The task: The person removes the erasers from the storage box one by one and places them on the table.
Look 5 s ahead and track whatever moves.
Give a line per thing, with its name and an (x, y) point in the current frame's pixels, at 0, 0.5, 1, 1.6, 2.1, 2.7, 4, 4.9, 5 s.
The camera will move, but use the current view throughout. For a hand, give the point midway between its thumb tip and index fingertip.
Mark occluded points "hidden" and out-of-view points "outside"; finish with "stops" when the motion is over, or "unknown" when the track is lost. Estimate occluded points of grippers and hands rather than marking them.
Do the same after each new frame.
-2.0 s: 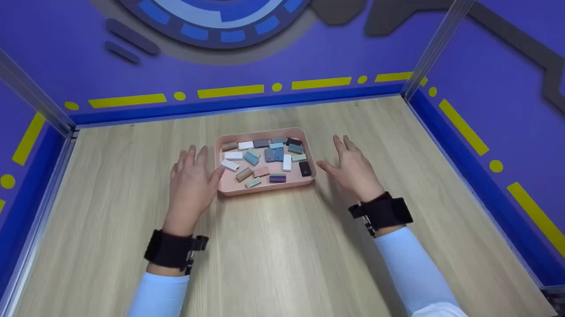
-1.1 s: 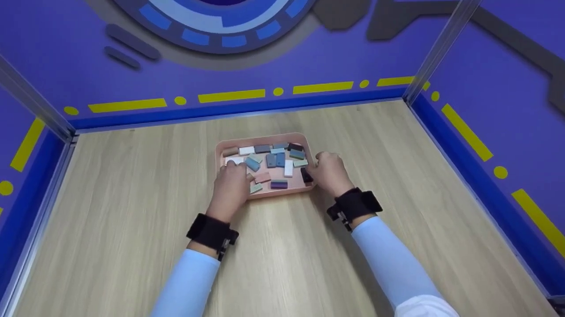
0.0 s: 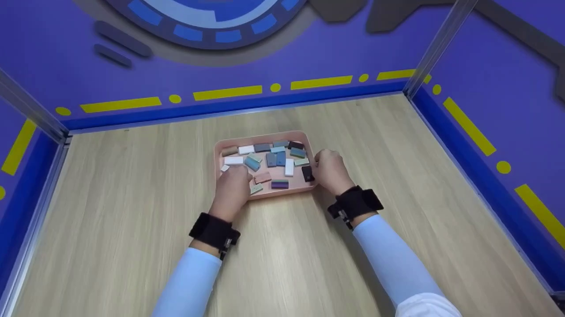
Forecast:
pale green eraser: (256, 189) (256, 189) (256, 189) (256, 189) (256, 189) (256, 189) (255, 186) (204, 150) (196, 149)
left hand: (253, 184) (220, 158) (200, 167) (202, 177) (200, 177) (243, 159) (258, 187) (210, 152) (201, 151)

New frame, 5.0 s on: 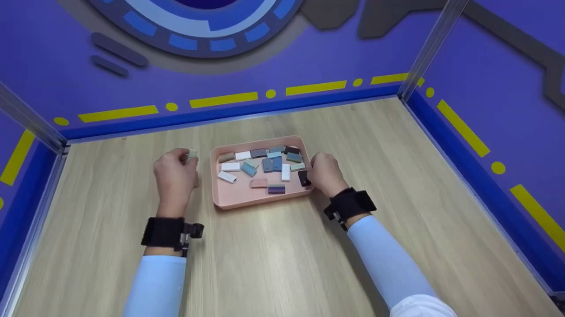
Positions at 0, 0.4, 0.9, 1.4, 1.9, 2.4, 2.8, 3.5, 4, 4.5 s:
pale green eraser: (192, 156) (176, 169) (180, 176) (180, 178) stops
pink eraser: (259, 183) (259, 183) (259, 183) (259, 183) (259, 183) (259, 183) (259, 183) (262, 183) (262, 183) (241, 170)
left hand: (197, 158) (182, 172) (184, 181) (185, 185) (185, 173) (236, 159) (262, 172) (265, 187) (264, 186) (245, 173)

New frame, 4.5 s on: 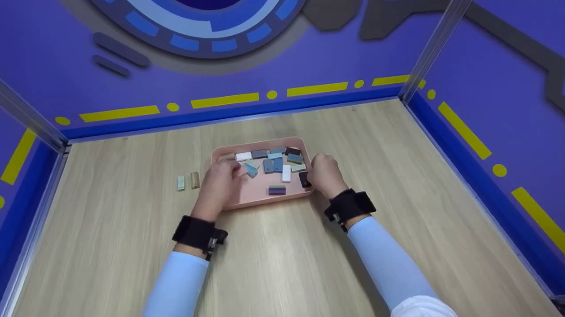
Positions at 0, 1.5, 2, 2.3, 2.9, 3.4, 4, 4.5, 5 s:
pink eraser: (242, 171) (166, 180) stops
purple eraser: (277, 190) (277, 190) (277, 190) (277, 190) (277, 190) (280, 190) (280, 191) (264, 167) (200, 144)
left hand: (245, 173) (171, 183) (172, 184) (184, 165) (264, 170) (283, 187) (284, 192) (267, 175) (208, 145)

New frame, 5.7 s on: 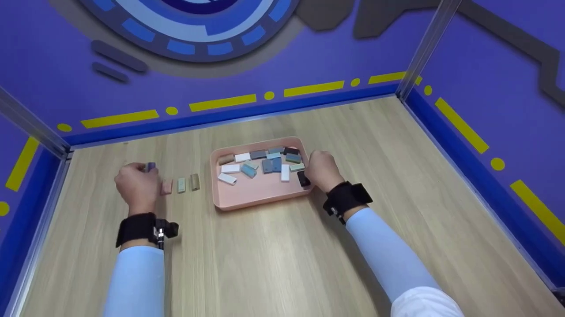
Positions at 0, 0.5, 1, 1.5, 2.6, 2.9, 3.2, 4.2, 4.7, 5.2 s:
purple eraser: (150, 167) (152, 179) (155, 184) (154, 189) stops
light blue eraser: (248, 171) (248, 171) (248, 171) (248, 171) (248, 171) (253, 174) (252, 179) (200, 159) (145, 169) (137, 185)
left hand: (154, 168) (157, 185) (157, 191) (191, 155) (256, 174) (255, 180) (253, 182) (206, 158) (150, 168) (140, 187)

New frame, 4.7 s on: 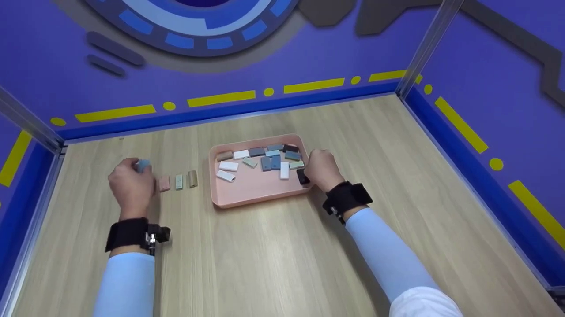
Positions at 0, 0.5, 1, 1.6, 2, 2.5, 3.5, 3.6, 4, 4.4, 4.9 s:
light blue eraser: (142, 166) (134, 182) (133, 184) (133, 189) stops
pale green eraser: (251, 162) (251, 162) (251, 162) (251, 162) (251, 162) hidden hidden hidden (237, 162) (210, 150) (155, 153)
left hand: (147, 164) (137, 183) (135, 186) (192, 150) (246, 158) (260, 168) (254, 177) (253, 176) (242, 165) (214, 154) (160, 154)

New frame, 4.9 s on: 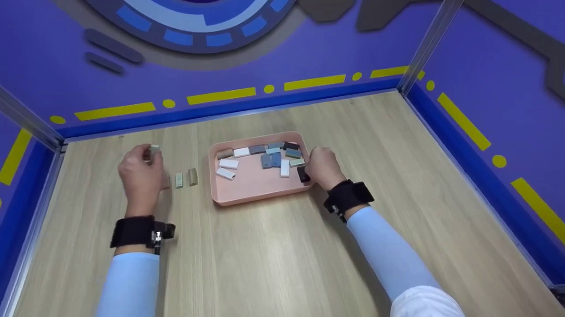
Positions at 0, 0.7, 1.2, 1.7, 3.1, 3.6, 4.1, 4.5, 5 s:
pale green eraser: (154, 151) (179, 181) (196, 201) hidden hidden hidden (194, 198) stops
white eraser: hidden hidden hidden hidden hidden (232, 170) (187, 168) (184, 202) (184, 204)
left hand: (160, 152) (186, 181) (194, 200) (201, 181) (235, 176) (235, 175) (194, 168) (185, 197) (183, 198)

